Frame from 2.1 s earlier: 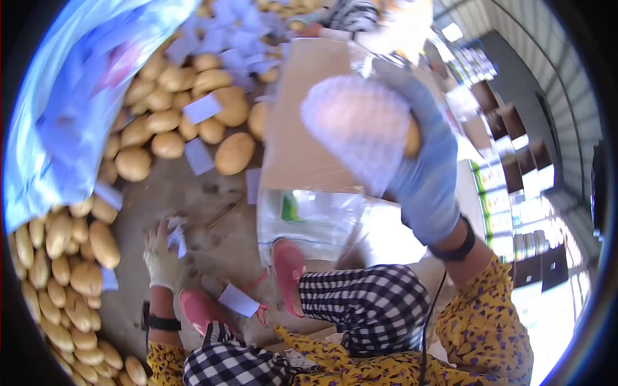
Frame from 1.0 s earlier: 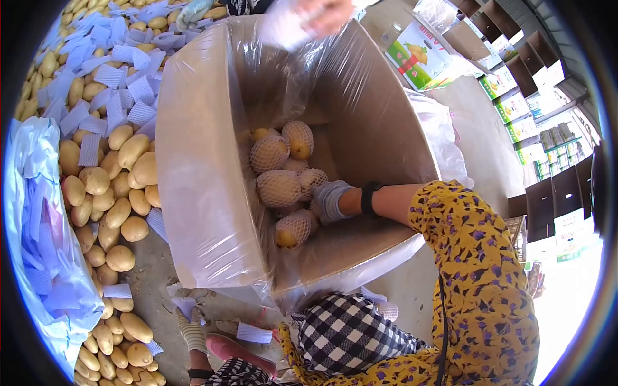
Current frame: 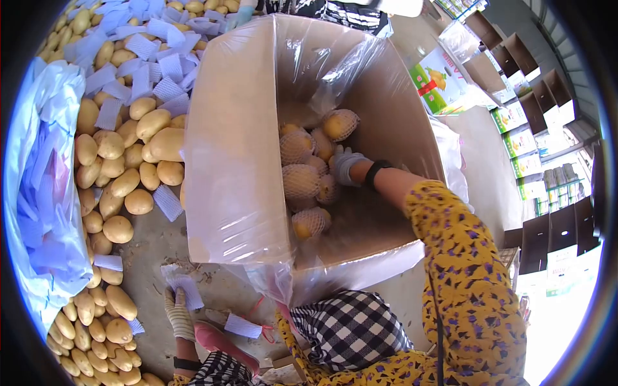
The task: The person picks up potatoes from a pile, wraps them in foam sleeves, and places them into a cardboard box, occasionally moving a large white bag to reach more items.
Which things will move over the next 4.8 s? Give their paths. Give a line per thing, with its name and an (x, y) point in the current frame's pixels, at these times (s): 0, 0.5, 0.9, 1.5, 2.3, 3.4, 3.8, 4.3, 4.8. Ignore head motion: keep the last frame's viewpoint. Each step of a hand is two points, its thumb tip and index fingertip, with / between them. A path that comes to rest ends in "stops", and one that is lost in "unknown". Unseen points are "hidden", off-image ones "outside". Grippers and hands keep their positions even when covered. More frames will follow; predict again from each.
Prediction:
foam net sleeve: (186, 291) (188, 293) (164, 310) (143, 328) (143, 322) (147, 329) (147, 321) (169, 336) (157, 309)
long yellow potato: hidden hidden (86, 303) (86, 303) (86, 303) (86, 303) (86, 303) (85, 300) (127, 313)
left hand: (179, 289)/(176, 282) (181, 292)/(177, 284) (149, 321)/(151, 300) (125, 324)/(134, 303) (129, 325)/(137, 310) (130, 325)/(138, 313) (135, 326)/(143, 317) (94, 312)/(75, 301) (124, 328)/(119, 300)
right hand: (341, 172)/(337, 153) (301, 186)/(291, 165) (179, 338)/(131, 309) (144, 334)/(115, 322) (154, 336)/(139, 333) (151, 330)/(124, 324) (150, 326)/(124, 305) (163, 336)/(144, 317) (159, 327)/(143, 296)

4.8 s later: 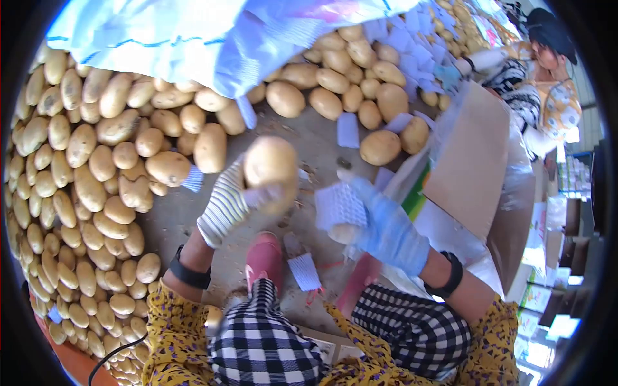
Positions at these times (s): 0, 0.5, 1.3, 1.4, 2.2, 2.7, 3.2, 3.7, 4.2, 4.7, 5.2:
foam net sleeve: (340, 207) (338, 251) (342, 255) (345, 254) hidden hidden hidden hidden (346, 236) stops
long yellow potato: (270, 174) (343, 220) (345, 254) (348, 252) hidden hidden hidden hidden (346, 237) stops
foam net sleeve: (304, 272) (304, 272) (308, 285) (309, 283) (280, 250) (267, 260) (270, 250) (322, 230) (513, 228) (471, 203) hidden
oval yellow potato: (149, 142) (149, 142) (149, 142) (149, 142) (149, 142) (137, 151) (290, 224) (335, 223) (506, 225) (460, 201) hidden
left hand: (283, 188)/(273, 153) (339, 260)/(349, 221) (307, 276)/(315, 273) (308, 276)/(312, 273) (179, 172)/(164, 157) (133, 158)/(116, 146) (248, 228)/(268, 217) (281, 273)/(286, 242) (298, 233)/(301, 213) (317, 215)/(314, 205) (267, 186)/(261, 177)
right hand: (337, 226)/(342, 182) (375, 198)/(349, 192) (344, 260)/(347, 244) (348, 254)/(350, 238) (289, 248)/(282, 212) (277, 259)/(267, 232) (290, 212)/(278, 204) (331, 241)/(345, 184) (522, 221)/(520, 219) (459, 221)/(467, 202) (513, 210)/(508, 202)

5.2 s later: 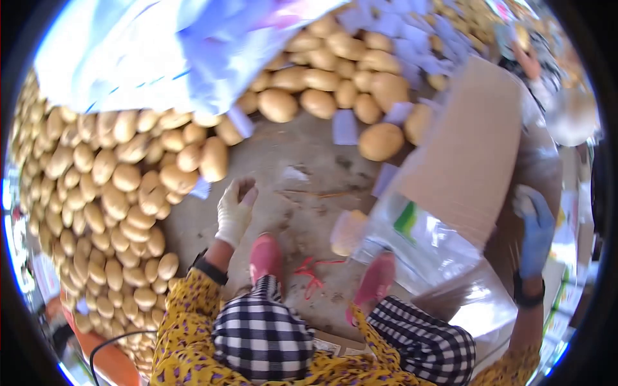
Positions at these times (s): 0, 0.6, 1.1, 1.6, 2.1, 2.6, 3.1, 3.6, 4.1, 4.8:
smooth yellow potato: (189, 157) (206, 164) (307, 211) (322, 208) (326, 206) (327, 204) (344, 195) (566, 225) (502, 151) (480, 149)
foam net sleeve: (240, 122) (240, 122) (238, 119) (283, 160) (301, 193) (293, 197) (307, 194) (566, 211) (502, 148) (481, 148)
left hand: (255, 190)/(251, 182) (207, 166)/(201, 154) (249, 132)/(251, 120) (268, 165)/(262, 155) (274, 210)/(296, 186) (276, 210)/(295, 183) (276, 164)/(305, 160) (352, 205)/(357, 197) (311, 176)/(313, 176) (295, 189)/(304, 188)
right hand: (527, 203)/(522, 192) (324, 279)/(313, 234) (282, 234)/(307, 190) (299, 228)/(324, 187) (299, 237)/(322, 182) (297, 230)/(326, 175) (308, 236)/(350, 143) (578, 277)/(588, 211) (503, 160)/(510, 156) (495, 235)/(495, 236)

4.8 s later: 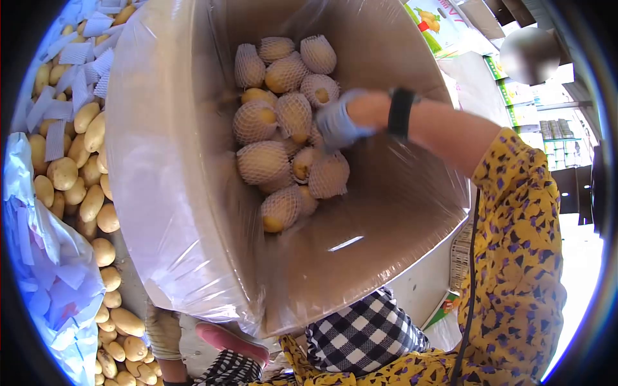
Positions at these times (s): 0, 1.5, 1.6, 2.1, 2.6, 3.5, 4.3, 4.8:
large white woven bag: (48, 270) (48, 270) (48, 270) (48, 270) (40, 269) (58, 255) stops
foam net sleeve: hidden hidden hidden hidden hidden hidden (168, 344) (151, 372)
left hand: (154, 306)/(161, 291) (164, 304)/(165, 288) (160, 302)/(163, 286) (152, 307)/(152, 299) (41, 279)/(37, 282) (44, 275)/(34, 277) (171, 349)/(137, 326) (148, 374)/(118, 344)
right hand: (331, 147)/(339, 140) (338, 161)/(330, 143) (336, 165)/(330, 151) (316, 182)/(312, 157) outside (186, 385)/(167, 376) (185, 383)/(159, 372) (159, 374)/(140, 371)

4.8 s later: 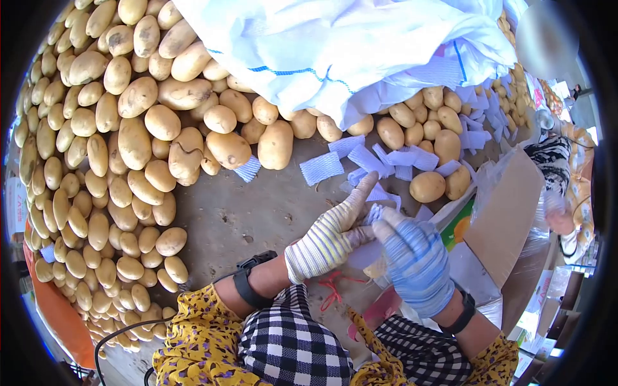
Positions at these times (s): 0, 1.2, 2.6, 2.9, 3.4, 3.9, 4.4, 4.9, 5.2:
foam net sleeve: (370, 236) (368, 237) (486, 276) hidden hidden hidden hidden hidden hidden
round yellow potato: (220, 119) (323, 181) (487, 276) hidden hidden hidden hidden hidden hidden
large blemished potato: (184, 93) (184, 93) (184, 93) (184, 93) (184, 93) (181, 93) (193, 104) (285, 244) hidden
left hand: (381, 237)/(376, 175) (300, 168)/(311, 156) (421, 228)/(417, 216) (408, 227)/(402, 220) (212, 114)/(190, 108) (192, 79)/(196, 90) (187, 97)/(195, 105) (230, 268)/(272, 221) unknown
right hand: (386, 254)/(382, 222) (385, 228)/(374, 208) (482, 283)/(492, 271) (487, 284)/(489, 271) (520, 271)/(522, 262) (516, 285)/(519, 277) (522, 292)/(524, 284) (518, 359)/(530, 346) unknown

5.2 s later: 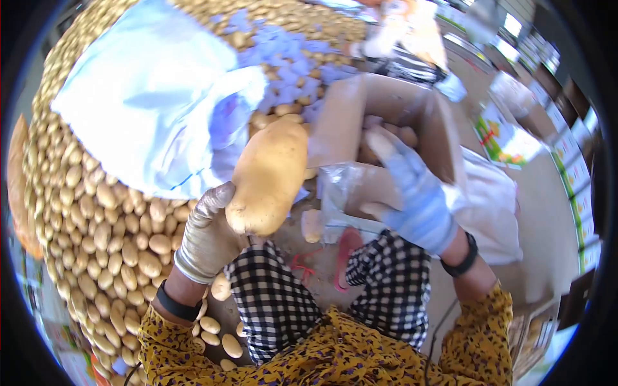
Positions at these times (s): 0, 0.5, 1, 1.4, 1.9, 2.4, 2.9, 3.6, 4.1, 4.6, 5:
large white woven bag: (154, 106) (154, 106) (154, 106) (154, 106) (154, 106) (154, 106) (175, 216) (141, 191) (124, 181) (76, 195) (116, 200)
large blemished potato: (268, 179) (523, 246) (525, 281) (559, 320) hidden hidden hidden hidden hidden hidden hidden
left hand: (224, 184)/(263, 176) (508, 210)/(489, 244) (517, 252)/(498, 259) (497, 223)/(485, 237) (213, 144)/(233, 133) (163, 295)/(138, 296) (191, 312)/(197, 298) (142, 290)/(136, 282) (40, 278)/(30, 264) unknown
right hand: (373, 204)/(377, 142) (480, 260)/(510, 215) (513, 288)/(500, 264) (551, 317)/(552, 313) (501, 207)/(488, 192) (341, 172)/(334, 165) (258, 169)/(269, 159) (230, 152)/(223, 160) (96, 60)/(93, 80) (56, 125)/(59, 134) (86, 153)/(90, 152)

